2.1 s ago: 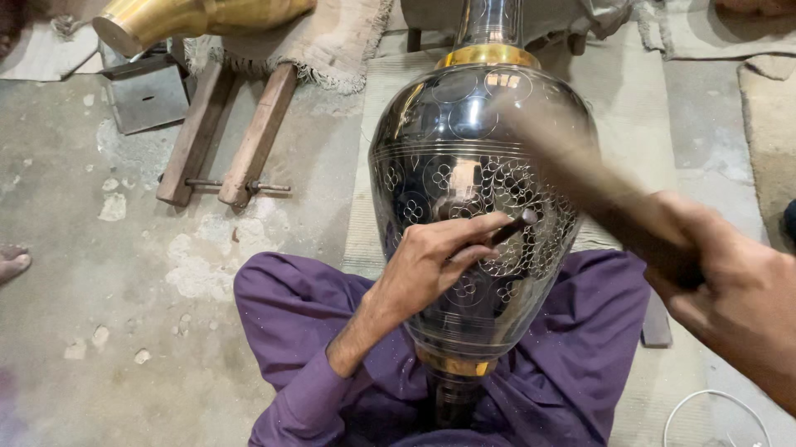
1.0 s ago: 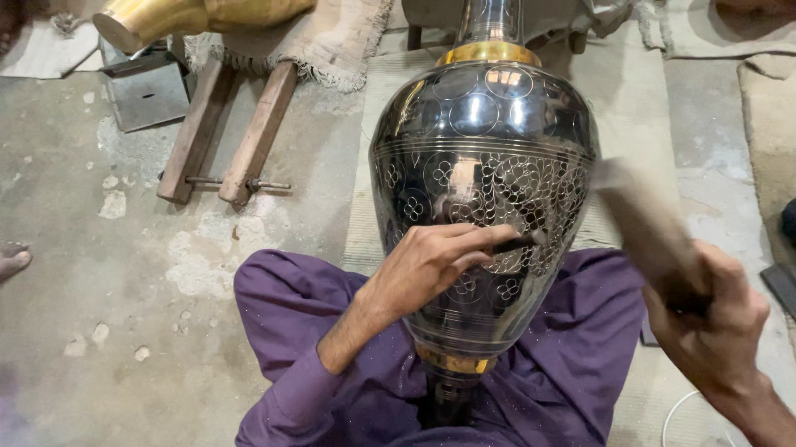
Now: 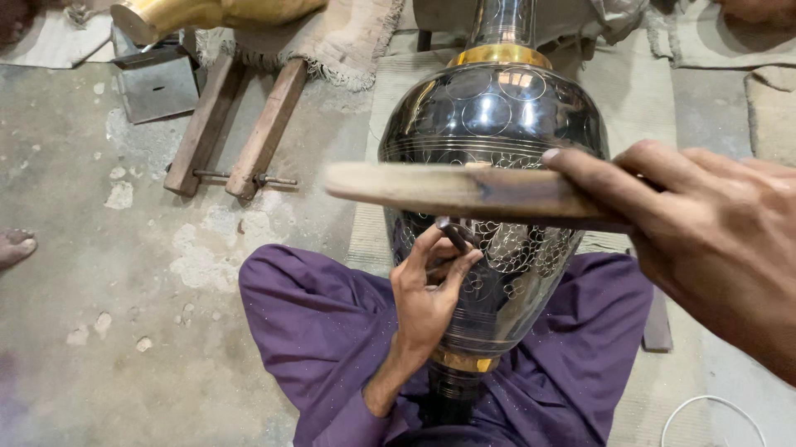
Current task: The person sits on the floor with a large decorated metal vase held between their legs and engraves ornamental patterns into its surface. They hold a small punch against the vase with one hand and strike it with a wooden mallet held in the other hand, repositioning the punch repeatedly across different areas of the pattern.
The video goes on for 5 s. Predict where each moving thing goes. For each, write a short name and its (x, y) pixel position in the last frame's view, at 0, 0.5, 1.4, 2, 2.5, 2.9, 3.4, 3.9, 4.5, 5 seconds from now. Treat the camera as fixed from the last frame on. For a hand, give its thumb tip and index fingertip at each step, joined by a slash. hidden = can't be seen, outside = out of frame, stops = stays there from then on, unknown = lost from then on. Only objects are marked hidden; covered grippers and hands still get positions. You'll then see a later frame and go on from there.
small dark metal punch: (454, 236) (497, 222) (504, 229) (509, 239) (534, 253) (529, 266) (487, 219) (515, 241) (521, 248) (483, 238)
flat wooden mallet stick: (485, 195) (567, 184) (568, 167) (564, 219) (603, 242) (596, 280) (666, 258) (662, 210) (655, 222) (577, 177)
left hand: (472, 255)/(454, 219) (489, 252)/(491, 210) (489, 255)/(496, 215) (494, 260)/(506, 223) (499, 271)/(533, 237) (501, 281)/(540, 259) (480, 248)/(492, 202) (494, 264)/(516, 226) (492, 266)/(518, 231) (478, 261)/(478, 225)
right hand: (615, 216)/(567, 160) (665, 227)/(626, 163) (655, 243)/(634, 161) (667, 268)/(665, 203) (666, 296)/(669, 258) (641, 308)/(658, 289) (626, 311)/(648, 292) (627, 306)/(658, 257) (671, 284)/(722, 215) (653, 246)/(654, 155)

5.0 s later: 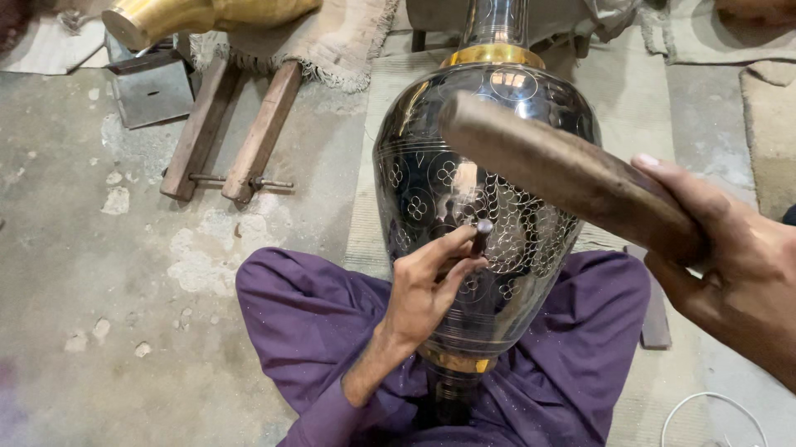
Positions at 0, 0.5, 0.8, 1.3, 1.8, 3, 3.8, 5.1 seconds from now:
small dark metal punch: (480, 238) (456, 255) (481, 230) (489, 233) (491, 232) (496, 237) (532, 272) hidden
flat wooden mallet stick: (572, 176) (495, 215) (565, 181) (576, 179) (554, 169) (558, 204) (726, 321) (624, 201)
left hand: (475, 261)/(474, 225) (469, 270)/(450, 238) (477, 256)/(472, 217) (482, 257)/(485, 218) (483, 258)/(484, 219) (483, 260)/(491, 221) (494, 283)/(533, 258) (393, 147)/(409, 153)
right hand: (649, 244)/(649, 153) (641, 262)/(591, 191) (667, 237)/(644, 153) (674, 247)/(664, 154) (644, 241)/(635, 142) (656, 264)/(639, 184) (640, 309)/(664, 280) (600, 263)/(599, 216)

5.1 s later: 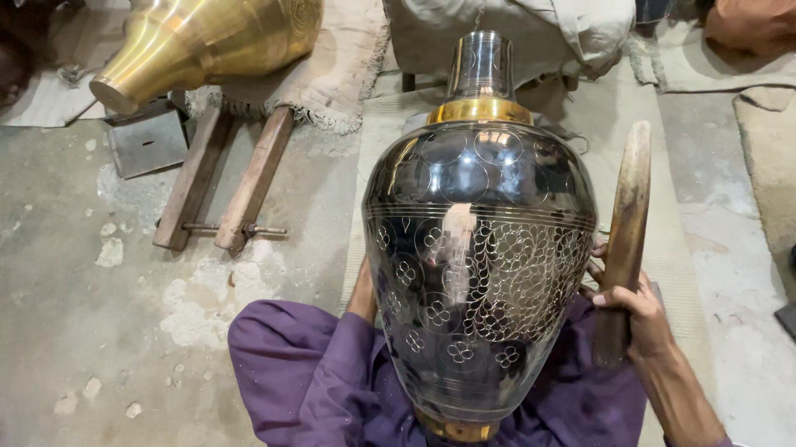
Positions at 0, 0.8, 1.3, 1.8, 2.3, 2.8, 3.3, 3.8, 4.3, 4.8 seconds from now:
small dark metal punch: hidden (344, 205) (365, 230) (511, 245) (545, 270) (551, 273) (562, 281) (574, 298) (577, 340) (580, 294)
flat wooden mallet stick: (624, 236) (602, 250) (640, 350) (658, 303) (644, 263) (779, 249) (630, 276) (665, 313) (718, 417) (631, 302)
left hand: (386, 189)/(403, 192) (354, 197)/(372, 203) (372, 240)/(374, 227) (506, 285)/(506, 222) (522, 295)/(545, 253) (525, 300)/(553, 254) (532, 306)/(565, 260) (535, 315)/(580, 285) (551, 318)/(593, 320) (532, 305)/(582, 280)
right hand: (604, 301)/(601, 251) (577, 285)/(580, 249) (577, 364)/(588, 354) (590, 369)/(612, 345) (604, 354)/(623, 328) (656, 332)/(687, 329) (647, 339)/(682, 309) (635, 353)/(669, 341) (611, 374)/(646, 370) (602, 377)/(638, 341)

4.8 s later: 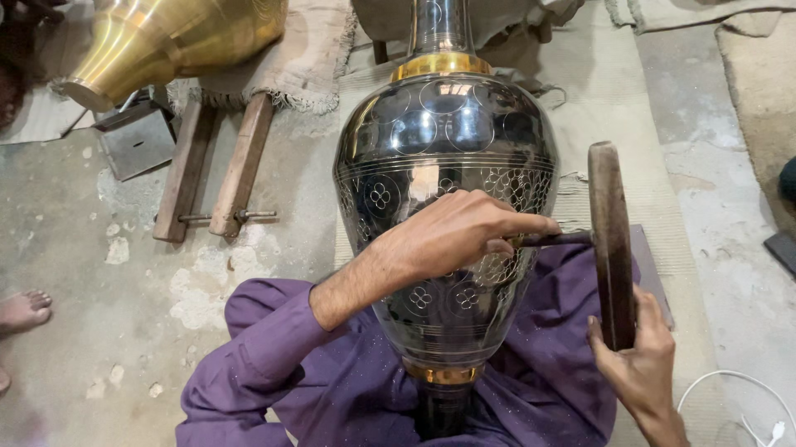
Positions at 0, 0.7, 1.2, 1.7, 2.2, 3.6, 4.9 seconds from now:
small dark metal punch: (553, 240) (559, 253) (552, 237) (541, 225) (497, 214) (551, 272) (512, 215)
flat wooden mallet stick: (612, 246) (701, 272) (708, 235) (639, 213) (563, 187) (670, 324) (627, 217)
left hand: (509, 256)/(554, 226) (520, 244)/(562, 230) (517, 249)/(557, 220) (504, 246)/(538, 204) (488, 244)/(487, 200) (519, 258)/(563, 251) (491, 243)/(505, 196)
right hand: (589, 321)/(621, 283) (608, 318)/(636, 309) (625, 308)/(677, 285) (652, 286)/(682, 235) (659, 242)/(637, 168) (597, 323)/(628, 313) (681, 266)/(693, 204)

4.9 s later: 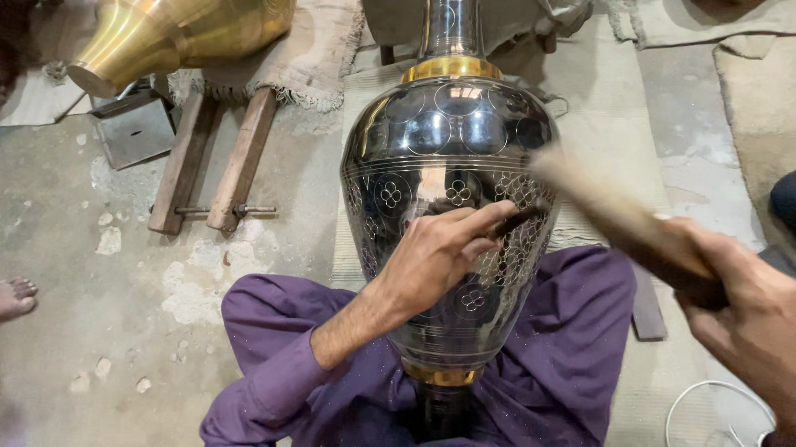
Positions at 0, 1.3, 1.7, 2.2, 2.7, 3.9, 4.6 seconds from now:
small dark metal punch: (516, 220) (462, 125) (518, 127) (533, 147) (542, 160) (477, 119) (535, 138)
flat wooden mallet stick: (628, 226) (641, 270) (643, 192) (716, 115) (626, 180) (555, 36) (679, 83)
left hand: (494, 246)/(510, 201) (465, 167)/(463, 105) (483, 162)/(516, 111) (491, 172)/(535, 130) (498, 169)/(541, 140) (483, 155)/(473, 106) (502, 173)/(533, 123)
right hand: (679, 276)/(694, 216) (572, 310)/(582, 308) (602, 270)/(623, 250) (617, 231)/(656, 204) (613, 252)/(644, 227) (685, 102)/(633, 4) (662, 186)/(693, 139)

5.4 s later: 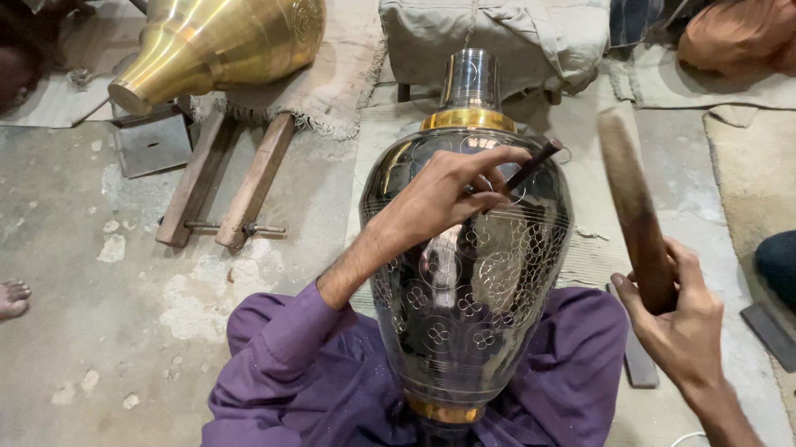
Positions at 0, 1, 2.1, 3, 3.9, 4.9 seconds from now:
small dark metal punch: (529, 168) (508, 166) (545, 195) (555, 198) (554, 205) (485, 167)
flat wooden mallet stick: (637, 211) (607, 122) (618, 197) (599, 237) (704, 227) (679, 83)
left hand: (503, 201)/(528, 154) (496, 198)/(505, 153) (512, 220)/(547, 180) (513, 218)/(558, 180) (514, 218)/(556, 187) (487, 200)/(484, 157)
right hand: (618, 280)/(657, 237) (682, 194)/(664, 110) (656, 260)/(685, 217) (609, 305)/(631, 249) (640, 288)/(686, 257) (651, 150)/(637, 68)

